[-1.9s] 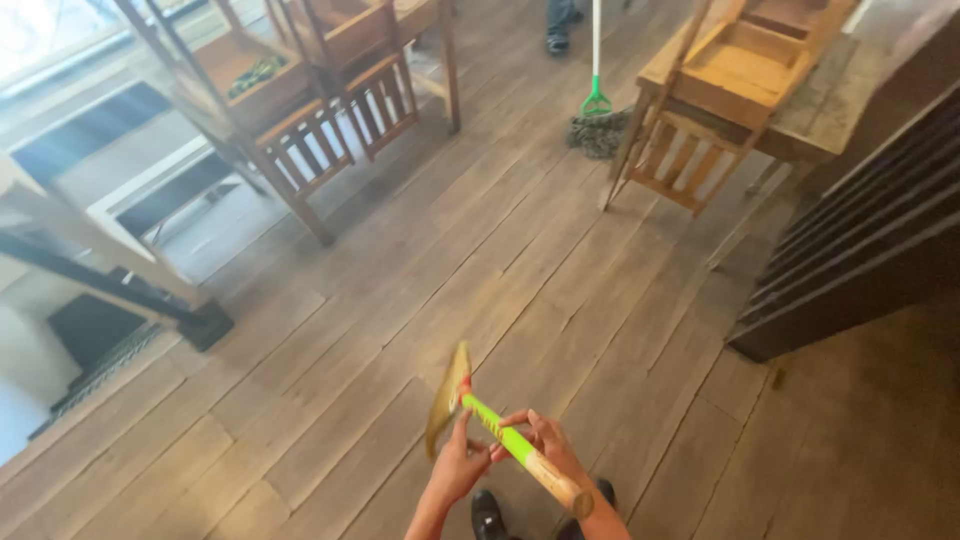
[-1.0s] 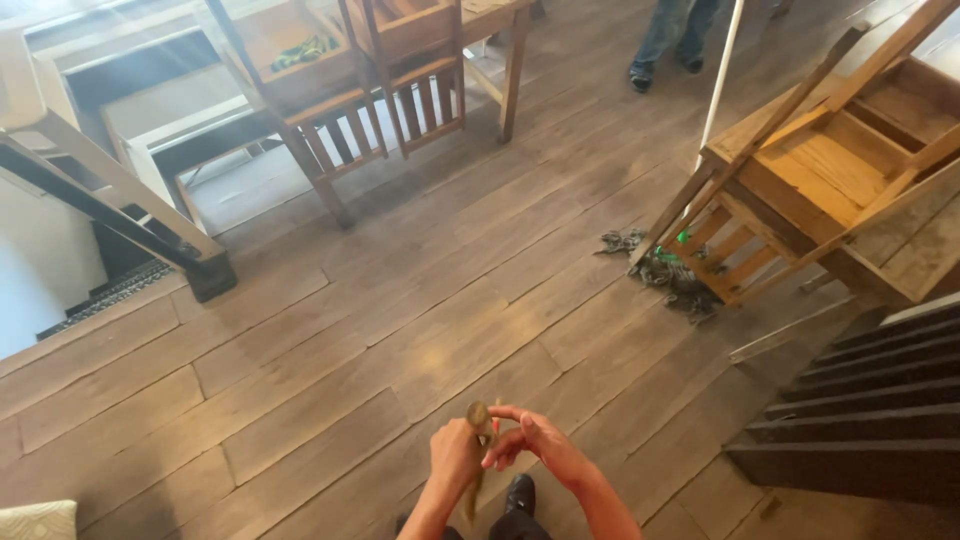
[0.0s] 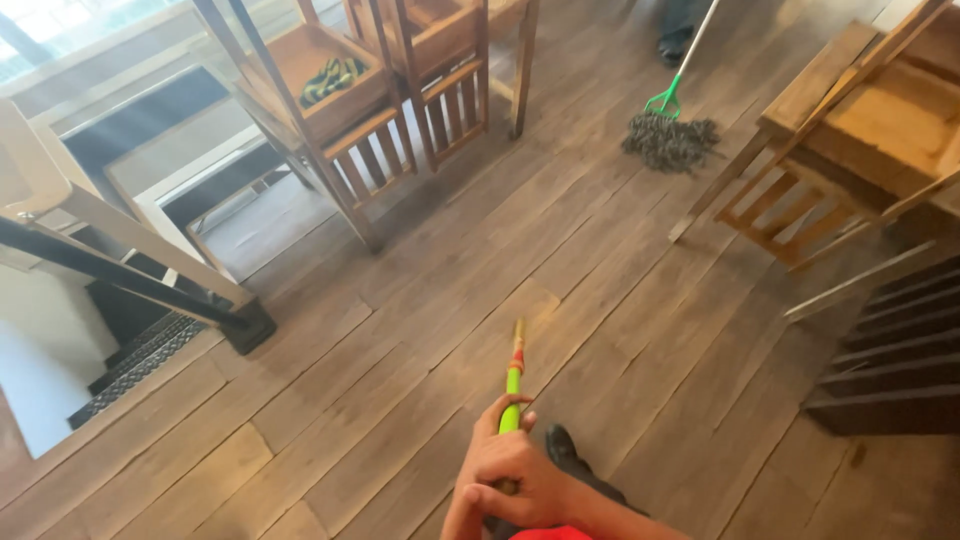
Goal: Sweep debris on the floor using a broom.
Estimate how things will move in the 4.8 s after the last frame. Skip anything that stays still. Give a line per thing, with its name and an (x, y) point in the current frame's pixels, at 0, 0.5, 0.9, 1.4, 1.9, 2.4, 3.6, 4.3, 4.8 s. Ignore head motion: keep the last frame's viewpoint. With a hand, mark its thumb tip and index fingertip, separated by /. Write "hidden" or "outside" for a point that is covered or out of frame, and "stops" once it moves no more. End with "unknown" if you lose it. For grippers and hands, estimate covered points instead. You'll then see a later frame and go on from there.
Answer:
straw broom with green handle: (514, 378) (485, 345) (431, 234) (375, 275) (341, 271) (343, 280) (327, 323) (301, 275) (350, 308)
left hand: (523, 436)/(519, 407) (516, 374)/(515, 376) (496, 303)/(487, 289) (437, 305)/(427, 297) (391, 305)/(391, 295) (390, 305)/(387, 300) (341, 329)/(342, 321) (354, 326)/(351, 304) (403, 353)/(407, 329)
right hand: (471, 495)/(491, 495) (485, 349)/(508, 364) (495, 327)/(522, 320) (394, 277)/(405, 287) (334, 291)/(349, 296) (315, 299)/(321, 302) (380, 348)/(373, 348) (370, 320)/(364, 325) (396, 343)/(389, 348)

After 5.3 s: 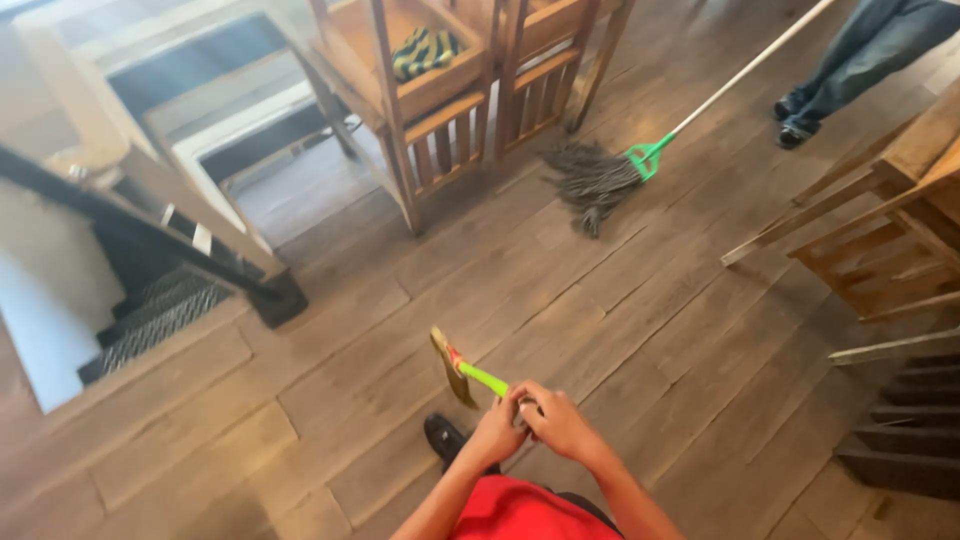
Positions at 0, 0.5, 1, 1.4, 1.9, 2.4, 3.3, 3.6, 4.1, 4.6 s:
straw broom with green handle: (474, 372) (516, 486) (480, 534) outside outside outside (447, 514) outside outside outside
left hand: (529, 426)/(525, 389) (577, 535)/(565, 502) outside outside outside outside outside outside outside outside
right hand: (526, 409)/(516, 404) outside/(574, 522) outside outside outside outside outside outside outside outside

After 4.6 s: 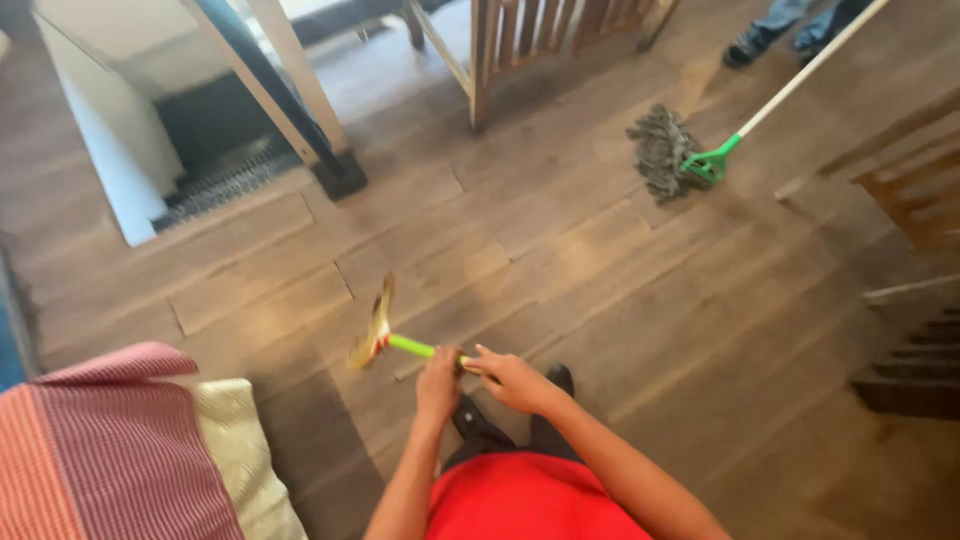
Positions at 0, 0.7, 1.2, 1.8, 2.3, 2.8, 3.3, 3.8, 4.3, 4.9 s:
straw broom with green handle: (405, 345) (429, 416) (433, 377) (434, 398) (405, 430) (420, 474) (314, 390) (198, 295) outside outside
left hand: (461, 375)/(460, 360) (472, 420)/(470, 406) (470, 401)/(470, 388) (466, 418)/(462, 399) (470, 421)/(455, 416) (464, 433)/(455, 426) (372, 367)/(362, 357) (261, 284)/(250, 278) (29, 231)/outside outside
right hand: (489, 385)/(468, 371) (472, 423)/(471, 416) (471, 418)/(473, 410) (461, 429)/(463, 422) (467, 432)/(464, 427) (474, 429)/(468, 430) (363, 358)/(356, 359) (226, 266)/(220, 265) outside outside

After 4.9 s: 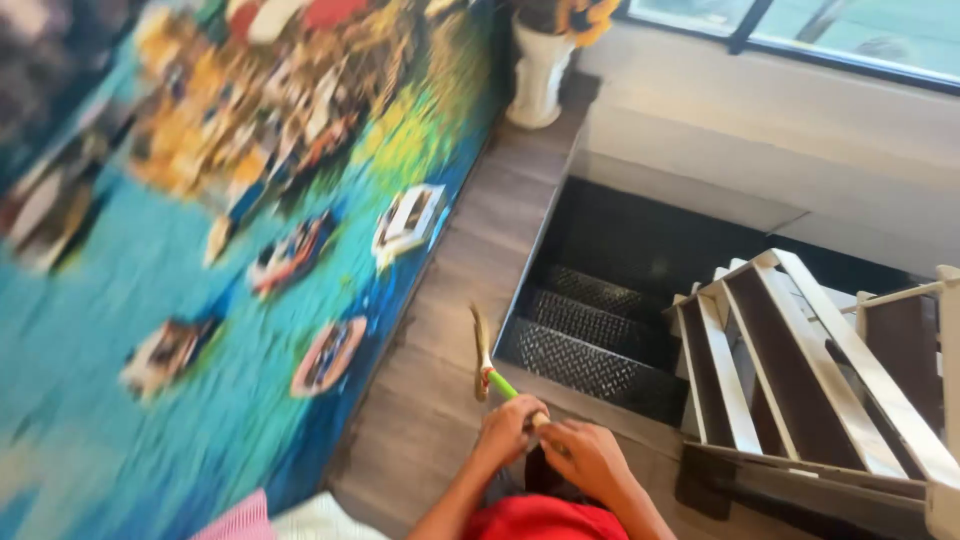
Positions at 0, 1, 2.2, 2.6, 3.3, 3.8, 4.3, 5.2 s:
straw broom with green handle: (499, 382) (524, 174) (545, 66) (583, 35) (635, 36) (648, 18) (600, 109) (651, 55)
left hand: (538, 421)/(543, 409) (529, 207)/(541, 197) (526, 94)/(546, 92) (573, 72)/(590, 69) (607, 56)/(619, 56) (634, 29)/(639, 33) (605, 72)/(609, 76) (613, 37)/(614, 44)
right hand: (546, 441)/(542, 426) (532, 195)/(531, 190) (538, 65)/(544, 68) (586, 31)/(587, 31) (636, 16)/(639, 21) (640, 20)/(643, 22) (576, 144)/(571, 152) (602, 67)/(606, 68)

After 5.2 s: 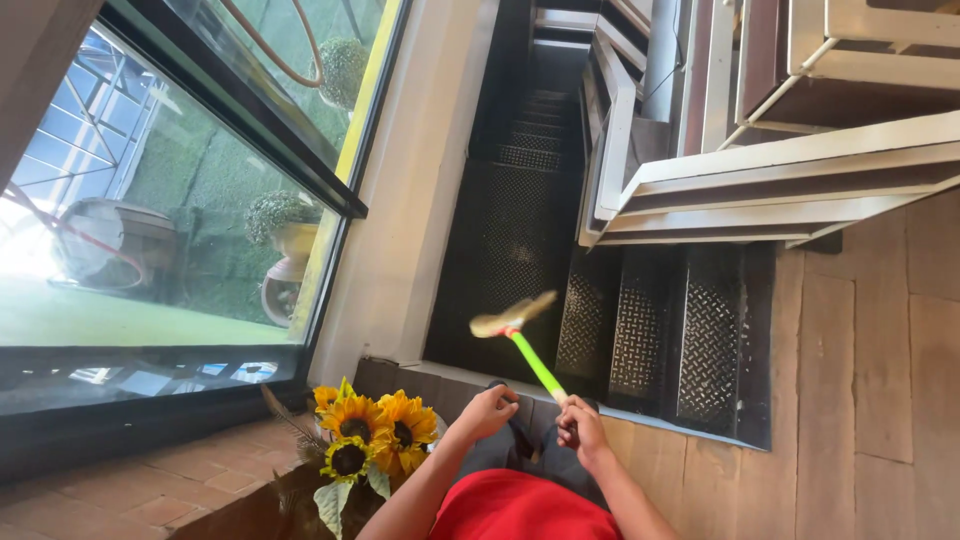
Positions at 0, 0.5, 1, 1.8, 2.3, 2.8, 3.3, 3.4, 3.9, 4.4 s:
straw broom with green handle: (525, 348) (577, 359) (626, 342) (658, 405) (647, 501) (566, 501) (671, 507) (671, 506) (635, 536) (655, 490)
left hand: (517, 408)/(515, 401) (570, 403)/(566, 394) (574, 410)/(569, 403) (603, 405)/(606, 397) (597, 447)/(600, 442) (614, 470)/(618, 464) (638, 444)/(642, 441) (641, 460)/(645, 456) (598, 512)/(600, 503) (631, 457)/(632, 451)
right hand: (564, 417)/(567, 412) (594, 414)/(597, 421) (636, 396)/(637, 403) (637, 465)/(633, 455) (591, 532)/(583, 531) (548, 525)/(544, 529) outside outside outside (590, 480)/(585, 486)

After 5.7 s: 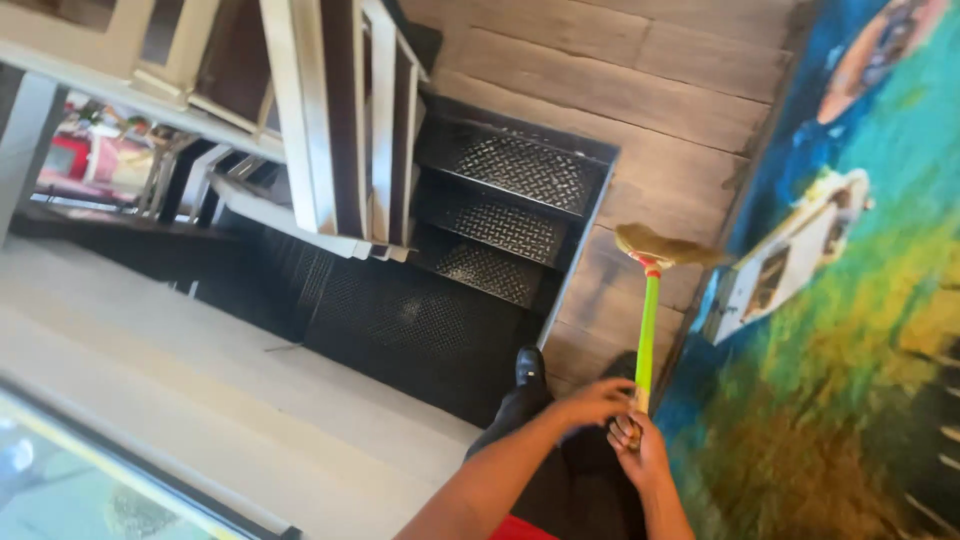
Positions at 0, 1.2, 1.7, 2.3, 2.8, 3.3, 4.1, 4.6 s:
straw broom with green handle: (651, 297) (605, 313) (583, 383) (637, 280) (631, 345) (608, 205) (661, 163) (726, 172)
left hand: (629, 405)/(629, 388) (604, 385)/(604, 394) (576, 423)/(579, 433) (642, 363)/(635, 364) (625, 398)/(633, 406) (598, 277)/(606, 280) (667, 201)/(679, 219) (750, 246)/(750, 256)
right hand: (629, 409)/(625, 413) (599, 400)/(596, 411) (574, 421)/(573, 443) (636, 367)/(619, 374) (627, 403)/(617, 424) (595, 284)/(592, 292) (668, 220)/(669, 229) (724, 253)/(727, 262)

